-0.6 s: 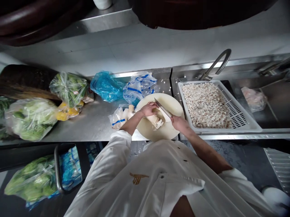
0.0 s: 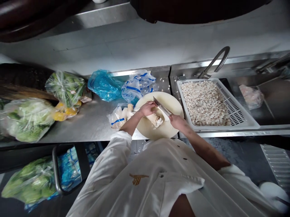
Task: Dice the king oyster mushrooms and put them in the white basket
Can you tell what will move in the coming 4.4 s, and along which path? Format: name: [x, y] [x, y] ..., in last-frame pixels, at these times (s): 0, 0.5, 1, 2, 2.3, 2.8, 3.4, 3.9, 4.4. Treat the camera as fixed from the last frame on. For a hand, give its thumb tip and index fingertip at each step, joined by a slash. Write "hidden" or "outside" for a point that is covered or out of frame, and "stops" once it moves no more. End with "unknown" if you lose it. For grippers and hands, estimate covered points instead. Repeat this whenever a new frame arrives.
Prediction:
steel kitchen knife: [163, 108] [162, 107] [164, 108] [160, 106] [159, 102] [159, 115] [157, 117] [155, 115] [152, 111]
white king oyster mushroom slice: [161, 112] [160, 110] [161, 111] [159, 109] [164, 105] [162, 107] stops
left hand: [156, 110]/[158, 107] [155, 110]/[157, 107] [154, 107]/[155, 104] [154, 106]/[155, 105] [153, 109]/[154, 107] [149, 117]/[152, 111] [152, 122]/[151, 115] stops
right hand: [169, 117]/[171, 119] [168, 116]/[170, 118] [171, 118]/[173, 120] [165, 115]/[167, 117] [165, 110]/[166, 113] [168, 123]/[169, 126] [164, 123]/[165, 125] [163, 122]/[166, 125] [160, 120]/[164, 123]

